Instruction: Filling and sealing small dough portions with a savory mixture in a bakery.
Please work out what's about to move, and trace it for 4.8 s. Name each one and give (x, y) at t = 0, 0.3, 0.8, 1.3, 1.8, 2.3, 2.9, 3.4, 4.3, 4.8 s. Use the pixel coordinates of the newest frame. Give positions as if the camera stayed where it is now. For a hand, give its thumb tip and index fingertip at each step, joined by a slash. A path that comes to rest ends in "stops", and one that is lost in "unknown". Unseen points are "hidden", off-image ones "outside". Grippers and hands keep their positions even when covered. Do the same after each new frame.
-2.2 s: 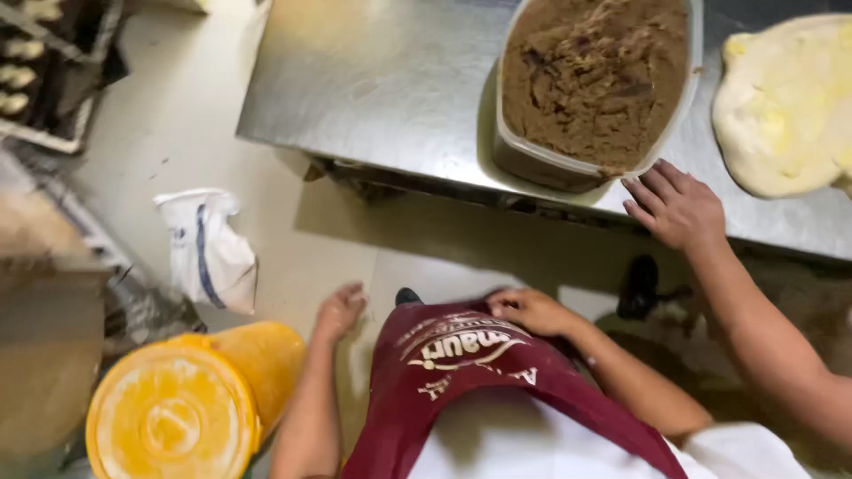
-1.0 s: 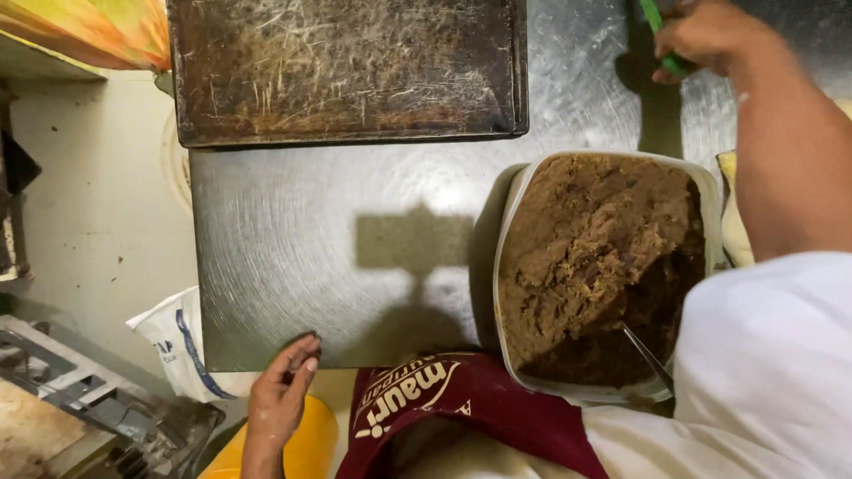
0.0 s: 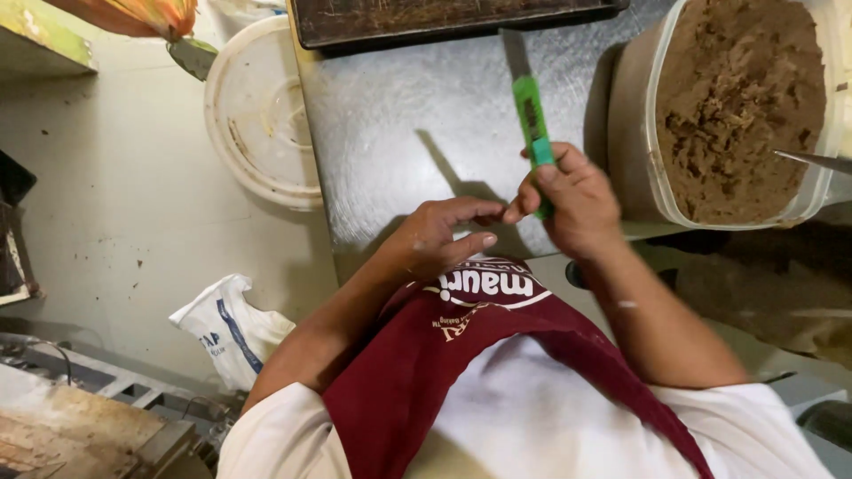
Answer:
green utility knife: (531, 117) (498, 163) (485, 181) (531, 140) (545, 141) (568, 109) stops
left hand: (490, 237)/(507, 212) (459, 203)/(462, 154) (467, 163)/(470, 136) (427, 165)/(430, 144) (461, 212)/(467, 192) (429, 211)/(436, 192) (424, 217)/(428, 199) (402, 251)/(392, 219) (405, 247)/(392, 221) (406, 245)/(393, 219)
right hand: (539, 169)/(523, 151) (512, 190)/(509, 206) (507, 201)/(502, 225) (541, 169)/(532, 185) (551, 165)/(544, 184) (548, 136)/(556, 142) (529, 188)/(526, 172) (539, 222)/(542, 201) (543, 226)/(541, 215) (540, 226)/(537, 214)

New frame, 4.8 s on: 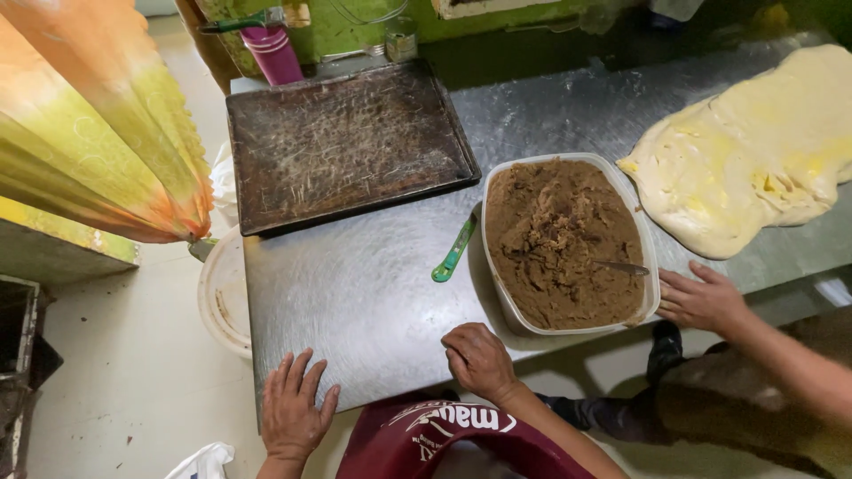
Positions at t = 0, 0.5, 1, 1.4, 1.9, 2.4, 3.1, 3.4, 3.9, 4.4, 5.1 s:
left hand: (336, 385)/(322, 362) (335, 386)/(322, 364) (332, 398)/(313, 364) (303, 414)/(298, 377) (302, 413)/(298, 380) (304, 416)/(299, 378) (300, 414)/(298, 377) (300, 412)/(300, 376) (303, 409)/(301, 377) (307, 418)/(302, 378) (268, 363)/(239, 337)
right hand: (450, 350)/(444, 340) (449, 348)/(443, 341) (457, 349)/(447, 342) (458, 351)/(447, 345) (458, 355)/(446, 349) (455, 356)/(445, 347) (453, 355)/(444, 348) (455, 354)/(444, 347) (457, 352)/(449, 346) (448, 352)/(448, 333) (419, 323)/(419, 300)

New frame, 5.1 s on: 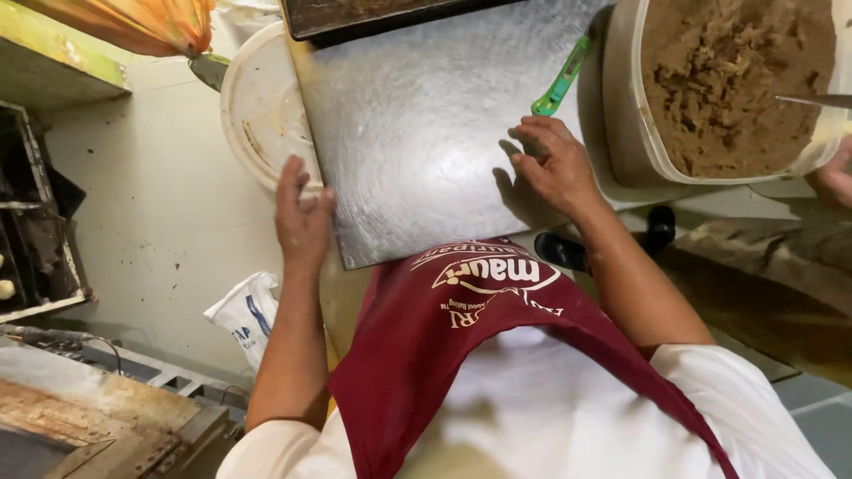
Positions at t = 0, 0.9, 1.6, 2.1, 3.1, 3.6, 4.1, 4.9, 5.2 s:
dark metal baking tray: (393, 11) outside outside stops
plastic tub of brown filling: (732, 80) (732, 80) (732, 80) (712, 49) (714, 64) stops
left hand: (330, 192)/(295, 160) outside outside (639, 54)/outside (498, 149)/(499, 119) (482, 145)/(490, 119) (483, 144)/(488, 117) (480, 143)/(484, 119) (476, 151)/(481, 123)
right hand: (513, 159)/(517, 129) outside (626, 66)/(625, 48) (741, 144)/(768, 115) (778, 205)/(741, 193) (555, 316)/(552, 299) (573, 305)/(582, 293) (550, 329)/(553, 322) (544, 316)/(552, 308)

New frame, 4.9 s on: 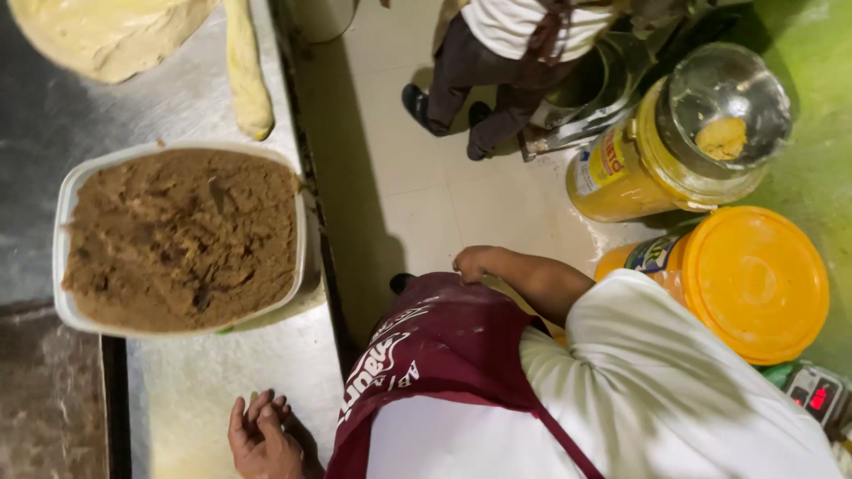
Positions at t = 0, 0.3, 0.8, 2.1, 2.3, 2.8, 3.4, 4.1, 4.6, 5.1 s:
left hand: (261, 409)/(239, 401) (271, 406)/(244, 400) (270, 407)/(242, 398) (261, 408)/(244, 396) (257, 409)/(242, 399) outside outside outside outside outside
right hand: (461, 284)/(457, 272) (450, 284)/(445, 270) (401, 317)/(399, 314) (401, 269)/(405, 278) (407, 268)/(410, 262) (381, 263)/(390, 263) (388, 278)/(388, 272) (394, 280)/(394, 276) (352, 340)/(340, 353) (309, 380)/(303, 385)

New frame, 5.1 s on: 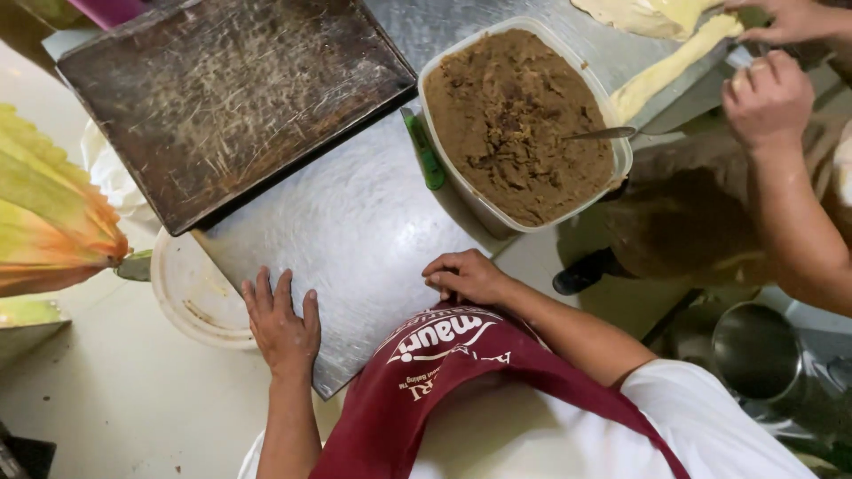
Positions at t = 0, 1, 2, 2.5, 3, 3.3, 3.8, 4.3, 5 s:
small dough portion: hidden hidden hidden hidden hidden (353, 276) (366, 297) (364, 277) (282, 306)
left hand: (313, 294)/(289, 275) (310, 285)/(282, 265) (410, 285)/(408, 252) (350, 375)/(340, 363) (322, 304)/(312, 285) (362, 309)/(341, 281) (397, 333)/(361, 289) (353, 290)/(346, 284) (272, 296)/(292, 294)
right hand: (432, 280)/(424, 276) (435, 276)/(428, 272) outside/(493, 10) outside unknown

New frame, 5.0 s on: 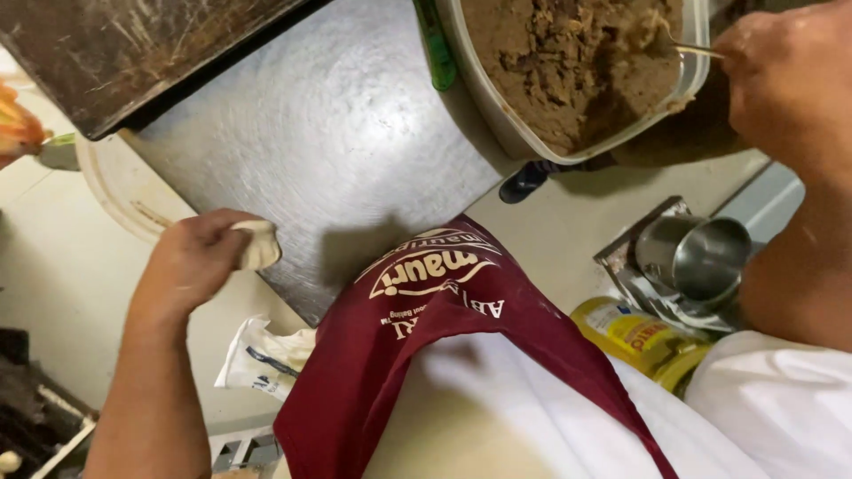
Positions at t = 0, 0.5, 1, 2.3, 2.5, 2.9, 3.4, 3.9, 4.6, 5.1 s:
metal spoon: (690, 49) (629, 44) (553, 75) (613, 53) (613, 53) (613, 53) (613, 53) (613, 53) hidden hidden
small dough portion: (257, 245) (269, 230) (348, 197) (507, 169) (442, 221) (398, 257) (389, 245) (382, 216) (392, 211) (387, 206)
left hand: (243, 233)/(267, 228) (265, 228)/(266, 220) (343, 202)/(338, 185) (521, 208)/(506, 138) (439, 258)/(446, 191) (396, 275)/(399, 231) (389, 267)/(380, 226) (397, 239)/(347, 185) (390, 200)/(378, 206) (386, 208)/(349, 189)
right hand: (746, 62)/(736, 64) (654, 69)/(657, 62) (608, 98)/(584, 83) (540, 133)/(513, 121) (473, 205)/(466, 187) (417, 233)/(411, 226) (402, 225)/(398, 215) (397, 218)/(376, 201) (410, 200)/(382, 174) (410, 194)/(393, 177)

